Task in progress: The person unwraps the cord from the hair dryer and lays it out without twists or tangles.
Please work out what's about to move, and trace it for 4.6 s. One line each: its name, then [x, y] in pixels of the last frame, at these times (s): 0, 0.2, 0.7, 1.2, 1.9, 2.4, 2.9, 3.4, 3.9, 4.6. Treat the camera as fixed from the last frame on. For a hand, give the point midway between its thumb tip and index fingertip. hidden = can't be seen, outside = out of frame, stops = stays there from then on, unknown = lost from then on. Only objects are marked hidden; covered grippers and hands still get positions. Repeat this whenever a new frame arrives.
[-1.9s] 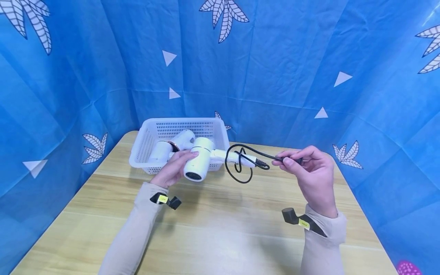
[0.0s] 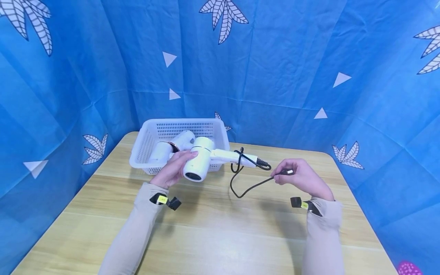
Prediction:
right hand: [272, 178] [275, 171] [297, 147] [301, 132] [301, 125] [328, 186] [315, 182] [302, 154] [314, 144] [309, 146]

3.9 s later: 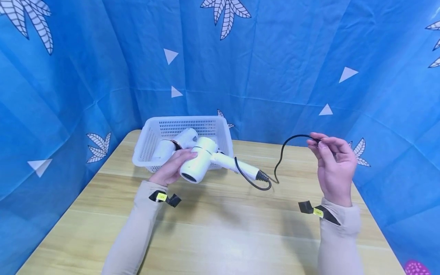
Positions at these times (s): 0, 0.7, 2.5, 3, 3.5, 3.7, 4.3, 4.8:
white hair dryer with black nozzle and cord: [202, 157] [203, 159] [178, 137] [189, 165] [198, 188] [195, 188] [191, 187] [184, 186]
left hand: [198, 153] [199, 156] [171, 133] [179, 161] [191, 185] [188, 185] [185, 183] [178, 180]

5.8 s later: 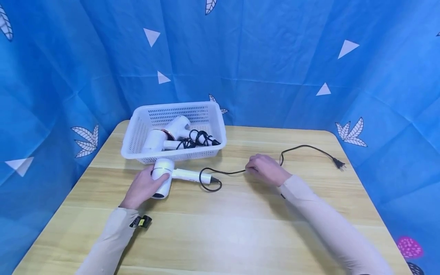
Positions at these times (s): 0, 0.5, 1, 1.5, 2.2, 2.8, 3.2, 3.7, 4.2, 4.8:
white hair dryer with black nozzle and cord: [164, 176] [159, 175] [154, 175] [154, 174] [158, 175] stops
left hand: [160, 171] [155, 172] [149, 171] [149, 169] [153, 171] [153, 168] [155, 139] [160, 115] [160, 113] [166, 122]
right hand: [245, 171] [251, 170] [263, 165] [255, 163] [247, 161] [242, 156] [230, 141] [214, 136] [209, 142] [207, 141]

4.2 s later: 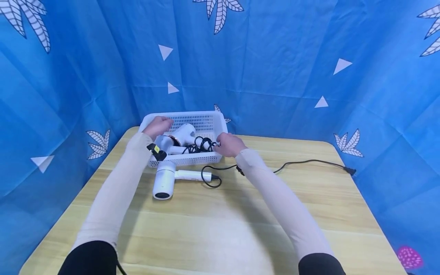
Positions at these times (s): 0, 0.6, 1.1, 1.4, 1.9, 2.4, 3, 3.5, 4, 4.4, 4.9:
white hair dryer with copper ring and black cord: [184, 134] [185, 134] [186, 134] [186, 134] [189, 134] [189, 123] [181, 123] [178, 133] [183, 142] [187, 144] [194, 148]
left hand: [168, 120] [173, 129] [175, 133] [173, 131] [177, 127] [175, 118] [173, 118] [172, 128] [177, 137] [182, 140] [189, 144]
right hand: [213, 148] [212, 147] [212, 149] [211, 146] [216, 131] [225, 121] [232, 118] [235, 128] [243, 143] [257, 143] [237, 156]

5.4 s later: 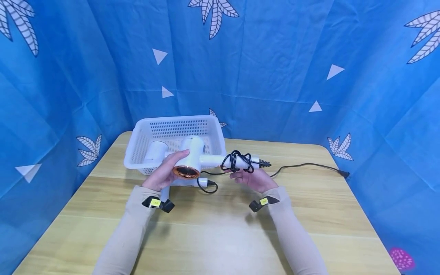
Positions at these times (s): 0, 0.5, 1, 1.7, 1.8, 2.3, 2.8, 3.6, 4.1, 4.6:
white hair dryer with copper ring and black cord: [193, 156] [192, 156] [194, 159] [195, 159] [194, 160] [190, 157] [186, 155] [184, 152] [185, 153] [188, 154]
left hand: [187, 152] [188, 153] [190, 156] [191, 156] [190, 155] [187, 152] [183, 149] [180, 147] [180, 148] [182, 150]
right hand: [229, 163] [239, 164] [250, 153] [254, 145] [254, 145] [251, 149] [250, 160] [253, 173] [252, 170] [255, 163]

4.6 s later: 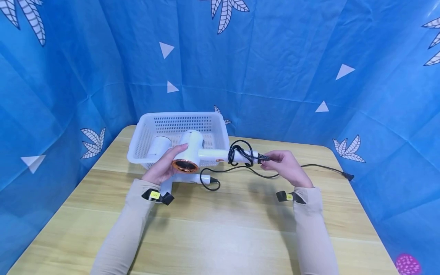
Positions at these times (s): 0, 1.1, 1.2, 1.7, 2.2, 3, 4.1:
right hand: [259, 162] [271, 142] [272, 141] [275, 139] [278, 140] [277, 155] [270, 174]

